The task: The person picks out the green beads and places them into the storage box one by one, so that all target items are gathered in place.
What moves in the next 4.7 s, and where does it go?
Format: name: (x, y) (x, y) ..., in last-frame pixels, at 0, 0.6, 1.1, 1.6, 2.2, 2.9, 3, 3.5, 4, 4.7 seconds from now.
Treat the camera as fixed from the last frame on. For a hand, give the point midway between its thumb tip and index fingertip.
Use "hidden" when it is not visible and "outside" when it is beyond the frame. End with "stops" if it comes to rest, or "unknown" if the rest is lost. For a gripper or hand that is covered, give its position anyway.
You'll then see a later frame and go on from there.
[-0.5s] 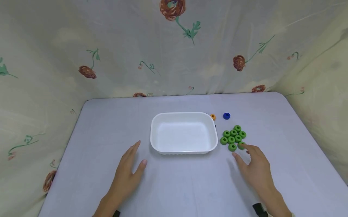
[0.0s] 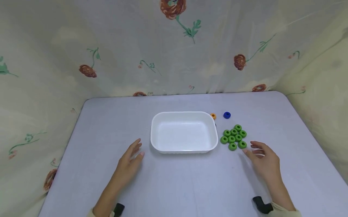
green bead: (243, 145) (243, 145) (243, 145) (242, 144) (242, 144) (244, 143) (244, 142) (239, 137) (224, 133) (197, 133)
left hand: (148, 143) (152, 138) (158, 132) stops
right hand: (246, 143) (244, 143) (242, 142) (242, 142) (242, 142) (243, 141) (244, 141) (239, 135) (223, 132) (199, 132)

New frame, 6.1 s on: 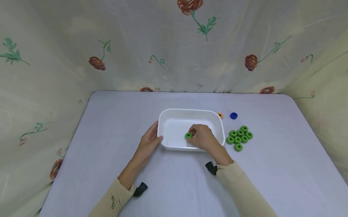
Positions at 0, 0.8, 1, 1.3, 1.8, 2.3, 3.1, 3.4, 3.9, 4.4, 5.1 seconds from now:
right hand: (191, 135) (194, 129) (198, 130) (203, 131) (217, 131) (236, 139) (241, 143) (240, 144) stops

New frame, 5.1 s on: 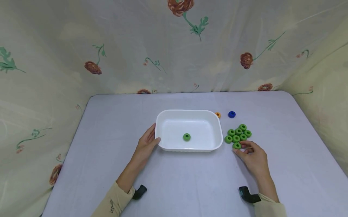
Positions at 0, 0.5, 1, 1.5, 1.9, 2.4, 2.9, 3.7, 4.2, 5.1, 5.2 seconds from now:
green bead: (237, 146) (237, 146) (237, 145) (237, 145) (237, 139) (222, 132) (207, 131) (197, 134) (195, 137) stops
right hand: (237, 144) (237, 144) (237, 143) (237, 143) (237, 138) (222, 131) (208, 130) (199, 134) stops

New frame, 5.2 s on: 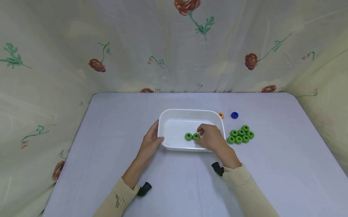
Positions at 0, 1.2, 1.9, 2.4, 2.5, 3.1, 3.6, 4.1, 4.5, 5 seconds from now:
right hand: (199, 135) (232, 137) (234, 139) (233, 139) (233, 138) (229, 137) (229, 137) (227, 137) (227, 138) (231, 137)

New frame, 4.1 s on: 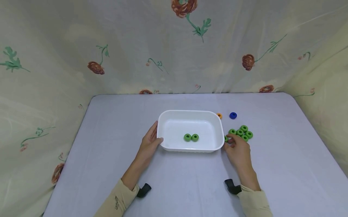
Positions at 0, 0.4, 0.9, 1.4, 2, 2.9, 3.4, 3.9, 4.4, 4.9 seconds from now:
green bead: (226, 139) (226, 140) (230, 138) (227, 132) (208, 131) (203, 136) (200, 133) stops
right hand: (226, 137) (226, 138) (230, 137) (228, 131) (211, 130) (205, 135) (204, 136) (203, 134) (205, 130) (232, 129)

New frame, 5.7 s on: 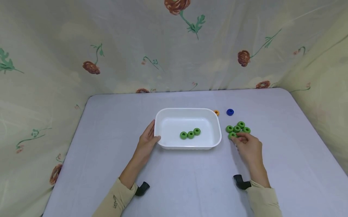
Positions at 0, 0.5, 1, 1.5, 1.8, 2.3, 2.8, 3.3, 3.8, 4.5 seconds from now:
green bead: (232, 136) (231, 135) (230, 135) (230, 135) (230, 136) (231, 132) (226, 127) (215, 125) (200, 126) (191, 127)
right hand: (234, 134) (232, 135) (231, 134) (230, 134) (230, 135) (231, 131) (226, 127) (215, 125) (202, 126) (193, 127)

